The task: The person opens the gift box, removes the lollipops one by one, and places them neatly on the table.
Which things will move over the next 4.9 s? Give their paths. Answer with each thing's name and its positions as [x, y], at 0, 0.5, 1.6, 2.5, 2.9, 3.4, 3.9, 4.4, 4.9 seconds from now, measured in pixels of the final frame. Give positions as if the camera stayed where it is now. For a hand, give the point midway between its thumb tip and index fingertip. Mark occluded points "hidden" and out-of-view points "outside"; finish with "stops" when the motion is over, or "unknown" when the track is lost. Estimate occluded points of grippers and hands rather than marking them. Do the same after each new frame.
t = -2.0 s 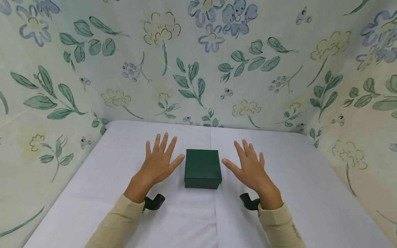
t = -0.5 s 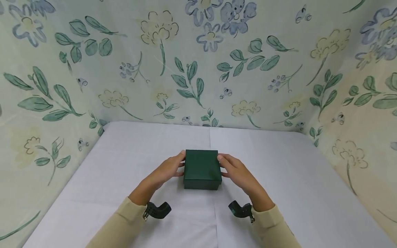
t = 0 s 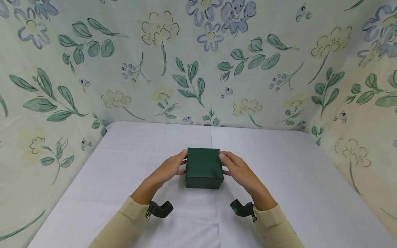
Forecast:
dark green square box lid: [204, 164] [204, 162] [177, 150] [164, 141] [158, 141] [152, 144] [154, 145] stops
left hand: [191, 151] [190, 149] [160, 130] [146, 130] [141, 134] [137, 137] [137, 145] [139, 149] [148, 145]
right hand: [222, 154] [223, 152] [201, 134] [185, 130] [178, 135] [172, 141] [170, 145] [170, 149] [172, 145]

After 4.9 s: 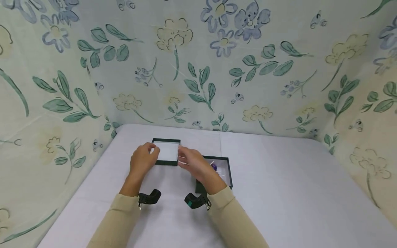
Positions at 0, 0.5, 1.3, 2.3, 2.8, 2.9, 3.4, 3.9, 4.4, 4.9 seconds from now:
purple lollipop: hidden hidden [205, 169] [204, 168] [205, 166] [206, 165] [223, 156] [240, 157] [245, 164] [246, 170]
left hand: [158, 148] [178, 145] [198, 153] [202, 159] stops
right hand: [182, 149] [195, 146] [209, 160] [207, 171] [207, 168] [208, 166] [224, 156] [240, 158] [246, 166] [248, 173]

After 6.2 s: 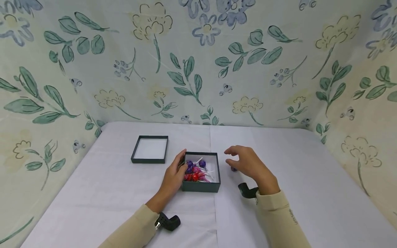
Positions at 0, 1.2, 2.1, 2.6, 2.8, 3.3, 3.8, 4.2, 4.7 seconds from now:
purple lollipop: [189, 169] [189, 169] hidden hidden hidden hidden [191, 167] [191, 164] [196, 160]
right hand: [228, 158] [190, 163] [190, 170] [190, 170] [191, 170] [190, 170] [191, 169] [192, 164] [199, 160]

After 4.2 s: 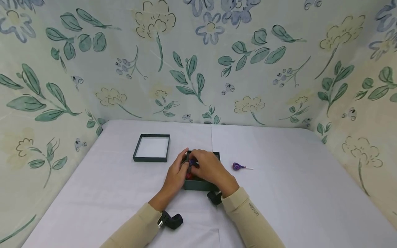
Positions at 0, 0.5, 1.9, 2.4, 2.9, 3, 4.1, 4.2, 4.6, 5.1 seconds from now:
purple lollipop: [193, 163] [198, 159] [232, 150] [235, 154] [235, 159] stops
right hand: [194, 163] [201, 159] [234, 151] [237, 155] [238, 159] [238, 159] [238, 157] [238, 156] [235, 153] [228, 151]

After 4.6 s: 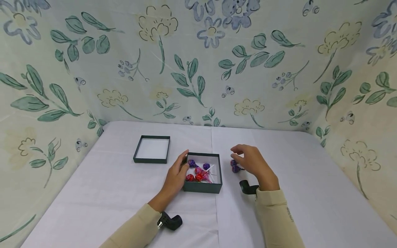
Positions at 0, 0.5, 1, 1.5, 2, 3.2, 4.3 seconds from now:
right hand: [235, 154] [228, 153] [221, 150] [207, 157] [206, 161] [207, 166] [205, 160]

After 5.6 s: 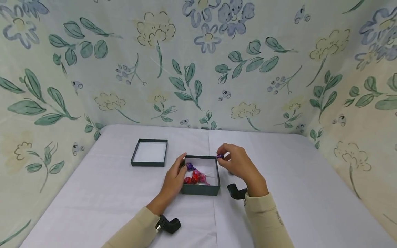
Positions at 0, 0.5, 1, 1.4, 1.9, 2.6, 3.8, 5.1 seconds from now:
purple lollipop: [220, 156] [225, 156] [230, 166] [233, 171] [235, 175] stops
right hand: [221, 158] [226, 157] [232, 169] [234, 174] [237, 177] [238, 180] [236, 179] [235, 174]

